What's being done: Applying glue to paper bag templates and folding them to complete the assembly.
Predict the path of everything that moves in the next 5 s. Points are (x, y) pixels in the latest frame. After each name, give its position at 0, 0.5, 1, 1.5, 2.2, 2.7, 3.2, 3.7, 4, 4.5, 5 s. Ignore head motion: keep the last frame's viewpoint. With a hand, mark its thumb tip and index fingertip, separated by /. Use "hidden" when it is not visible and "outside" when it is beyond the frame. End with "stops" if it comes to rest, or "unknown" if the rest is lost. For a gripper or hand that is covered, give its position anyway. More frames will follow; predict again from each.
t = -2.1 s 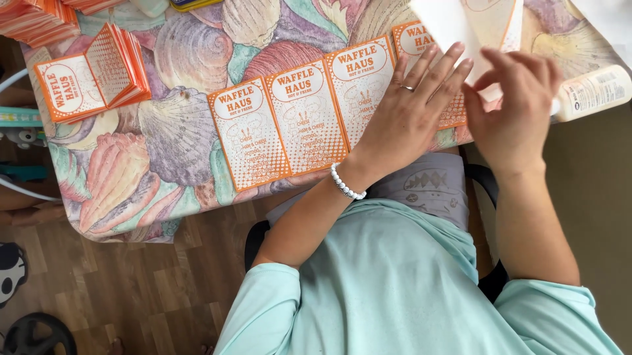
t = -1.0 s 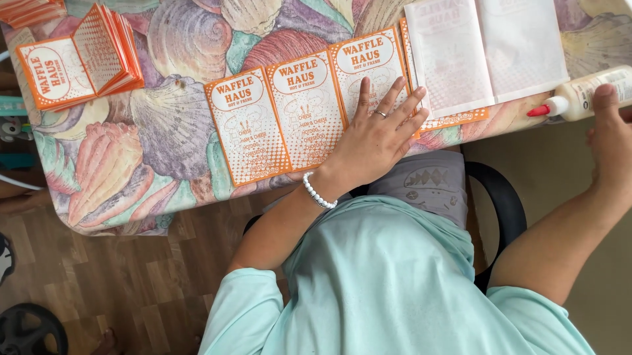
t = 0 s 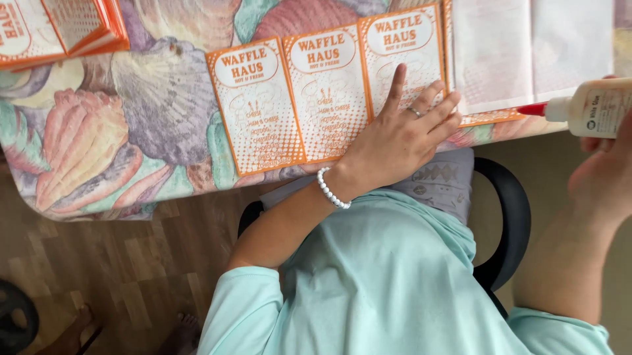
white glue bottle with red tip: (595, 108) (548, 94) (549, 94) (575, 96) (607, 96) (609, 104) (612, 113) (561, 98) (585, 101) (534, 91) (536, 77)
left hand: (440, 140)/(457, 117) (433, 150)/(457, 114) stops
right hand: (631, 108)/(607, 89) (522, 84)/(544, 87) (527, 83)/(545, 85) (562, 80)/(561, 107) (627, 85)/(621, 90) unknown

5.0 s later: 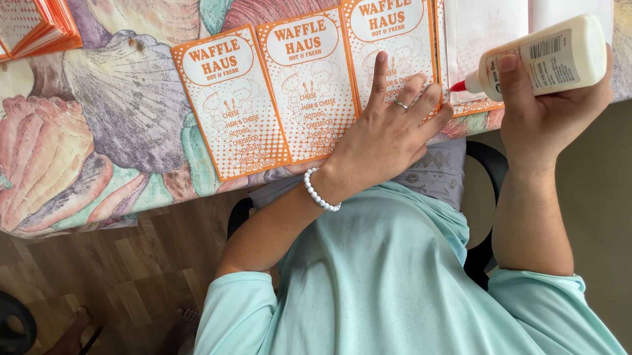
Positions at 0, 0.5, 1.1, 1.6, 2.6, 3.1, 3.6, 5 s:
white glue bottle with red tip: (536, 61) (535, 20) outside outside outside outside outside outside
Waffle Haus paper bag template: (513, 22) (513, 22) (513, 22) (513, 22) (513, 22) (513, 22) (513, 22) (566, 40)
left hand: (425, 140)/(445, 103) (426, 141)/(445, 104) (425, 140)/(444, 103) (425, 137)/(442, 103) (427, 138)/(442, 104) (358, 91)/(379, 93) (320, 49)/(355, 62) (484, 106)/(491, 94)
right hand: (509, 51)/(550, 61) (506, 18)/(549, 25) outside outside outside unknown

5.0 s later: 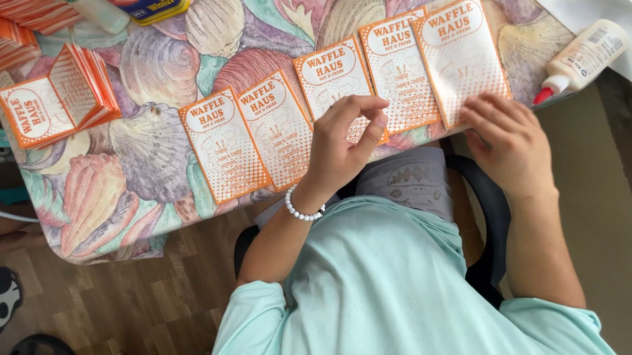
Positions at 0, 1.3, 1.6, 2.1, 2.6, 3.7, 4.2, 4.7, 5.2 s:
Waffle Haus paper bag template: (462, 61) (553, 152) (464, 180) (415, 142) (410, 139) (431, 99) (422, 105) stops
left hand: (382, 116)/(386, 107) (438, 177)/(434, 166) (372, 149)/(377, 151) (363, 167)/(345, 160) (374, 168)/(364, 133) (384, 181)/(367, 172) (382, 181)/(380, 147) (383, 180)/(364, 176) (386, 142)/(370, 144)
right hand: (470, 124)/(461, 111) (446, 160)/(443, 164) (456, 149)/(448, 156) (375, 124)/(371, 121) (395, 130)/(388, 118) (407, 132)/(382, 88) (414, 90)/(386, 42) (417, 97)/(399, 50) (424, 102)/(409, 42)

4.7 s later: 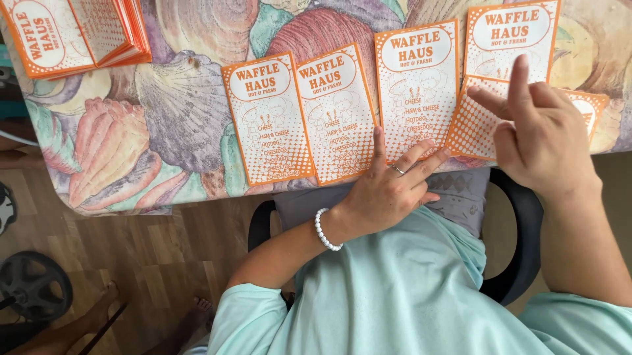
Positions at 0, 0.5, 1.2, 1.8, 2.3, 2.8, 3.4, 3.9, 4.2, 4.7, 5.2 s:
Waffle Haus paper bag template: (509, 120) (524, 125) (537, 129) (541, 126) (545, 123) (550, 120) (541, 125) (542, 126) (547, 125) (554, 127) (543, 136)
left hand: (438, 197)/(417, 188) (474, 170)/(446, 163) (456, 138)/(461, 128) (464, 172)/(469, 113) (475, 169)/(482, 110) (474, 170)/(484, 109) (476, 172)/(484, 110) (474, 170)/(483, 111) (476, 169)/(484, 109) (474, 170)/(483, 111) (475, 183)/(473, 151)
right hand: (512, 117)/(521, 60) (519, 124)/(541, 54) (493, 138)/(533, 92) (508, 131)/(572, 82) (517, 138)/(536, 84) (530, 135)/(544, 72) (604, 131)/(628, 66) (610, 124)/outside (533, 130)/(542, 70) outside (555, 151)/(537, 172)

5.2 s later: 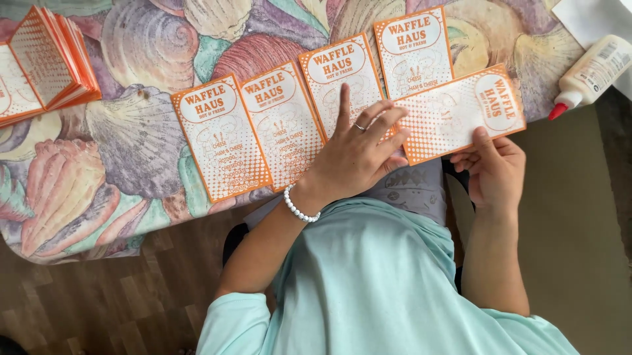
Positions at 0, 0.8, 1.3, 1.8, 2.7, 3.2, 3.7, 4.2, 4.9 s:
Waffle Haus paper bag template: (458, 114) (520, 59) stops
Waffle Haus paper bag template: (414, 57) (414, 57) (414, 57) (414, 57) (414, 57) (421, 72) (436, 77) (429, 83) (425, 80)
left hand: (411, 162)/(405, 136) (339, 86)/(347, 95) (390, 118)/(402, 114) (479, 151)/(489, 102) (453, 134)/(440, 136) (443, 126)/(447, 125) (462, 129)/(462, 124) (353, 162)/(347, 171) (368, 165)/(372, 151)
right hand: (477, 129)/(468, 150) (608, 288)/(561, 249) unknown

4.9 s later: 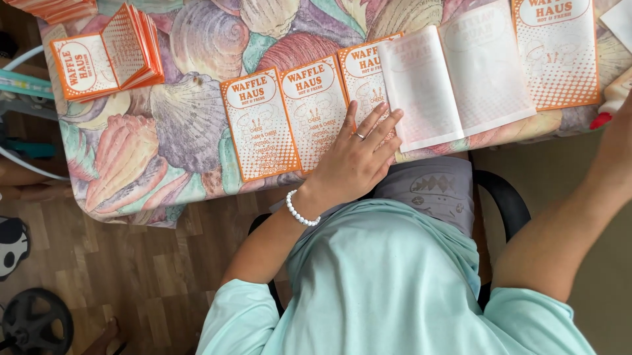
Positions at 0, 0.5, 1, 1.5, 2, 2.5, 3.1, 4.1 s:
white glue bottle with red tip: hidden hidden hidden (404, 123) (403, 123) (400, 123) (434, 122) (495, 123)
Waffle Haus paper bag template: (454, 77) (442, 87) stops
left hand: (391, 156)/(397, 144) (387, 163)/(404, 144) (384, 165)/(398, 147) (383, 173)/(400, 150) stops

